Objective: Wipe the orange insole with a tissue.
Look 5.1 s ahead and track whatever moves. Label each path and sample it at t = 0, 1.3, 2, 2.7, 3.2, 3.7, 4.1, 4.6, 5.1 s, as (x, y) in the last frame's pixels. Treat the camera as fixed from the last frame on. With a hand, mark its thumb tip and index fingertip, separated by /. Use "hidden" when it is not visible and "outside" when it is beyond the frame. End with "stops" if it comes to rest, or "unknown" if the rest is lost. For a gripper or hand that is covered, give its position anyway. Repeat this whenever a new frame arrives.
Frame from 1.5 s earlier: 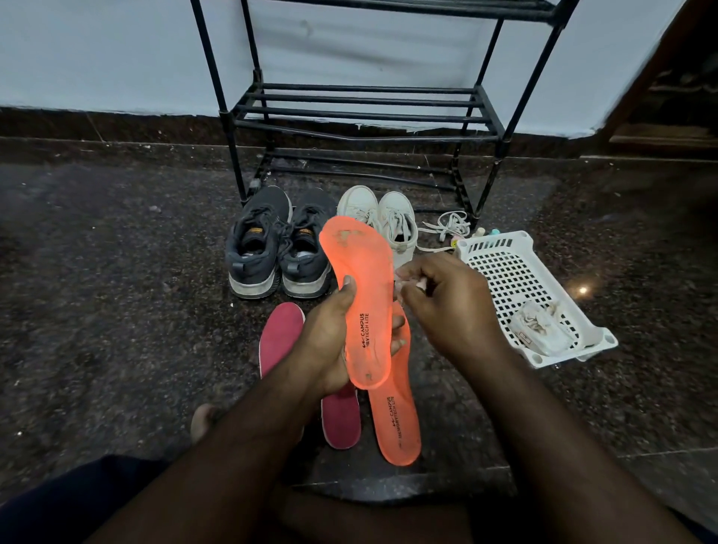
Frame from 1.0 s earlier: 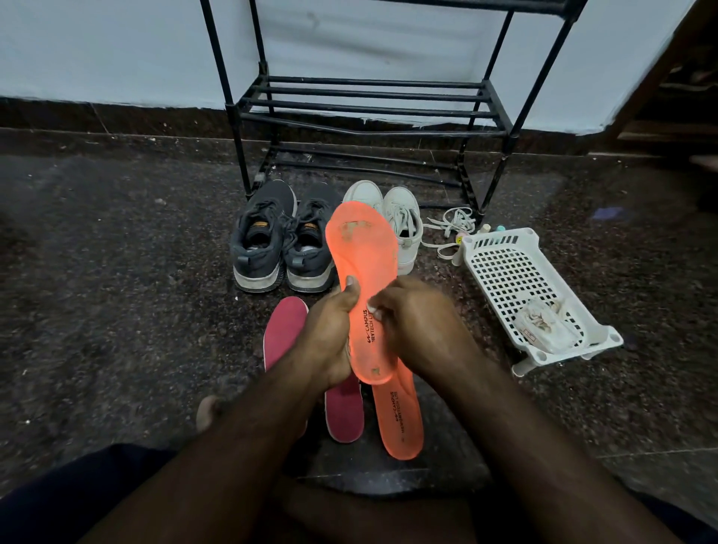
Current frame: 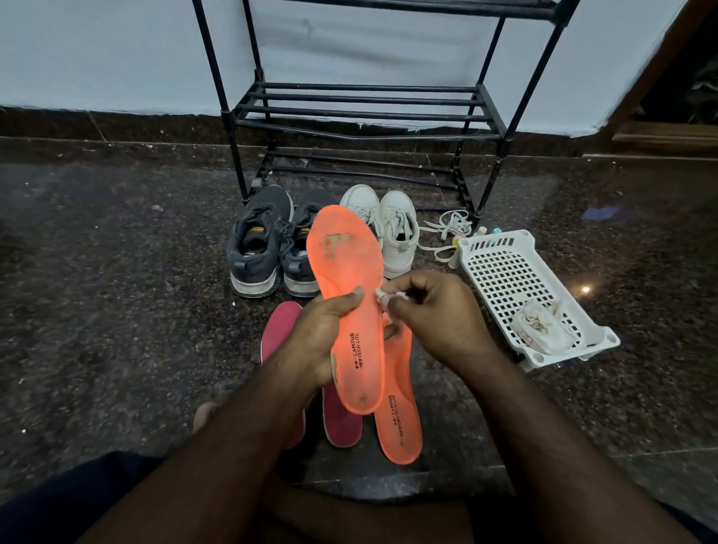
orange insole: (352, 305) (365, 333) (365, 326) (336, 302) (330, 273) (317, 278) (328, 295) (320, 267) (316, 266)
crumpled white tissue: (387, 297) (404, 280) (399, 291) (358, 333) (336, 324) (332, 357) (368, 316) (353, 330) (344, 329)
left hand: (370, 295)/(384, 293) (384, 305)/(390, 292) (377, 297)/(390, 288) (314, 257)/(361, 268) (321, 258)/(379, 284) (301, 258)/(361, 280) (322, 265)/(370, 273) (320, 264)/(371, 275) (320, 263)/(362, 274)
right hand: (389, 297)/(385, 293) (410, 279)/(405, 274) (402, 292)/(394, 287) (360, 330)/(352, 321) (336, 325)/(324, 313) (334, 358)/(326, 352) (361, 316)/(361, 308) (350, 327)/(344, 315) (347, 334)/(330, 321)

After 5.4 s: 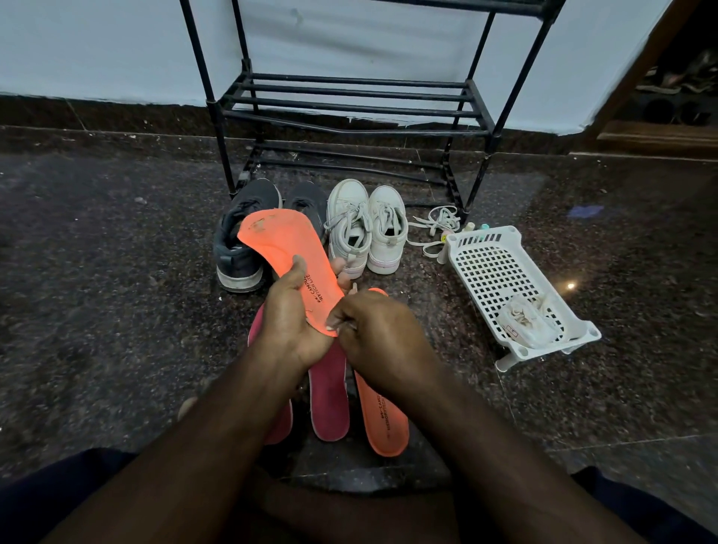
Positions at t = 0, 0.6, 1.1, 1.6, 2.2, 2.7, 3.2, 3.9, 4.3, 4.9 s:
orange insole: (304, 265) (304, 265) (302, 261) (329, 266) (334, 269) (315, 261) (332, 272) (350, 293) (364, 304) (374, 322)
crumpled white tissue: (335, 324) (339, 312) (337, 328) (372, 277) (363, 308) (335, 336) (341, 331) (397, 293) (532, 280) (530, 319)
left hand: (305, 256)/(347, 264) (303, 253)/(342, 263) (301, 251)/(347, 263) (318, 259)/(364, 266) (321, 267)/(361, 269) (304, 263)/(348, 262) (303, 259)/(364, 275) (328, 274)/(379, 286) (359, 289)/(389, 303) (384, 306)/(408, 317)
right hand: (348, 327)/(329, 322) (356, 318)/(338, 313) (341, 328)/(318, 323) (383, 285)/(370, 273) (368, 307)/(357, 302) (336, 336)/(326, 329) (342, 329)/(332, 324) (405, 300)/(389, 286) (526, 283)/(530, 279) (538, 322)/(532, 322)

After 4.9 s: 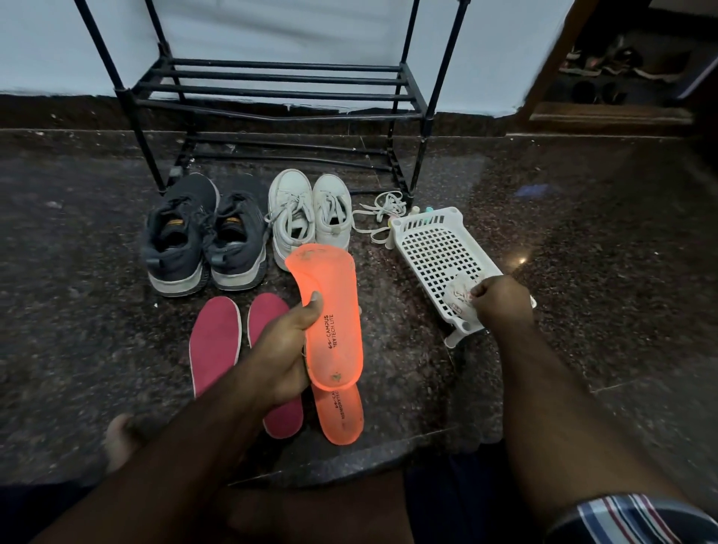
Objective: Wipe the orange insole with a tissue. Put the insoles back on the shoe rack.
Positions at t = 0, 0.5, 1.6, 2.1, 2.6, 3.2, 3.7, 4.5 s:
orange insole: (332, 313) (339, 315) (384, 330) stops
pink insole: (215, 353) (215, 353) (207, 367) (211, 375) (207, 376) (165, 114) (186, 49) (187, 76)
pink insole: (270, 331) (270, 331) (269, 360) (263, 369) (263, 367) (235, 135) (241, 58) (237, 82)
left hand: (324, 296)/(351, 304) (332, 314)/(347, 314) (216, 379)/(194, 374) (198, 377)/(197, 376) (218, 405)/(231, 385) (185, 192)/(188, 139) (178, 97)/(192, 82) (189, 113)/(187, 101)
right hand: (478, 296)/(473, 297) (359, 304)/(356, 306) (279, 389)/(299, 368) (281, 392)/(285, 388) (290, 400)/(276, 381) (255, 188)/(247, 154) (258, 93)/(253, 72) (253, 115)/(254, 103)

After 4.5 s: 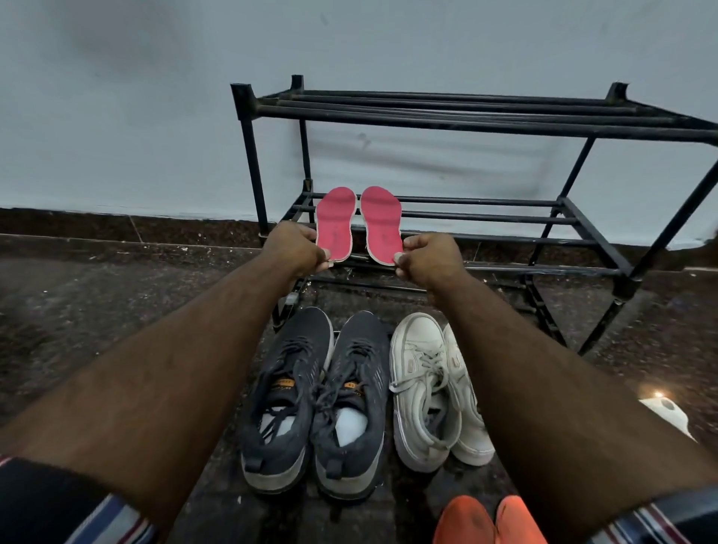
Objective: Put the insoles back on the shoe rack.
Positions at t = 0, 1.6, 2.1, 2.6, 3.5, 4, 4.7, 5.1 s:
orange insole: (519, 525) outside outside outside (515, 228) (492, 232) (506, 233) (512, 232)
orange insole: (464, 524) hidden hidden outside (456, 222) (444, 235) (450, 234) (451, 233)
right hand: (396, 263)/(401, 252) outside unknown

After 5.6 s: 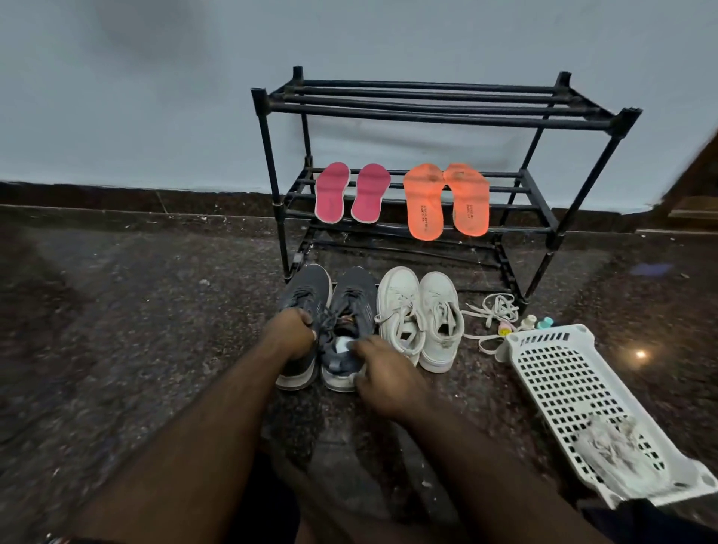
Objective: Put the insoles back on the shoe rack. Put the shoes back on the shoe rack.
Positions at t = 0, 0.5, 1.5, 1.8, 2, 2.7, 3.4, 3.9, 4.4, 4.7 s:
dark gray sneaker: (348, 329) (362, 360) (364, 363) stops
left hand: (313, 334)/(313, 328) (355, 367)/(347, 349) (354, 316)/(359, 319) (345, 323)/(344, 311) (364, 354)/(356, 355) (364, 343)/(370, 351) (366, 342)/(369, 343) (362, 346)/(364, 349) (359, 353)/(360, 352) (360, 366)/(356, 353)
right hand: (361, 375)/(352, 346) (381, 403)/(385, 395) (373, 342)/(364, 329) (364, 326)/(364, 326) (370, 323)/(371, 327) (367, 341)/(370, 322) (373, 350)/(359, 332) (372, 339)/(370, 349) (365, 363)/(375, 355) (372, 365)/(372, 360)

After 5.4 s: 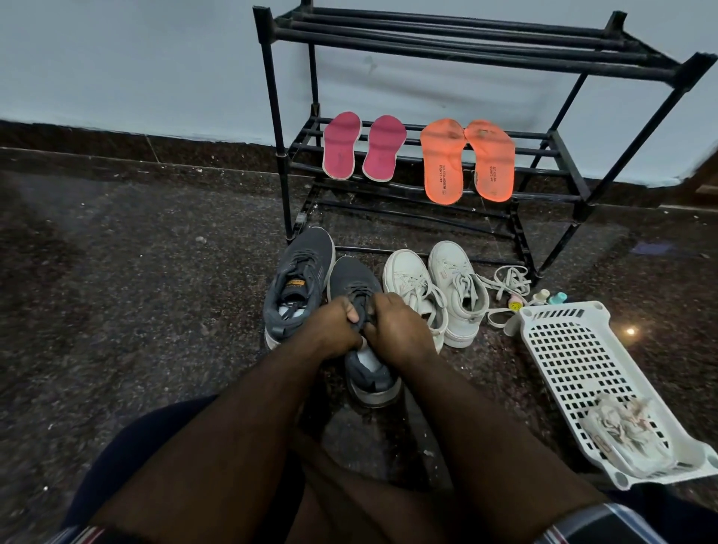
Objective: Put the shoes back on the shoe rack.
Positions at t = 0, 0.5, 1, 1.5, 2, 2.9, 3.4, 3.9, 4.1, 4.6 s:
dark gray sneaker: (298, 285) (298, 285) (295, 292) (287, 285) (284, 293) stops
dark gray sneaker: (365, 332) (364, 332) (363, 332) (362, 295) stops
left hand: (363, 344)/(354, 321) (357, 340)/(352, 320) (314, 294)/(312, 291) (284, 275)/(274, 280) (276, 292)/(290, 283) (285, 284)/(297, 279) (286, 298)/(286, 284) (288, 302)/(271, 287) (289, 297)/(263, 281) (288, 305)/(270, 297)
right hand: (370, 322)/(373, 307) (368, 313)/(373, 302) (372, 295)/(360, 287) (307, 280)/(317, 288) (302, 285)/(300, 282) (289, 285)/(291, 281) (296, 296)/(292, 274) (293, 299)/(293, 296) (295, 308)/(293, 304) (298, 296)/(299, 265)

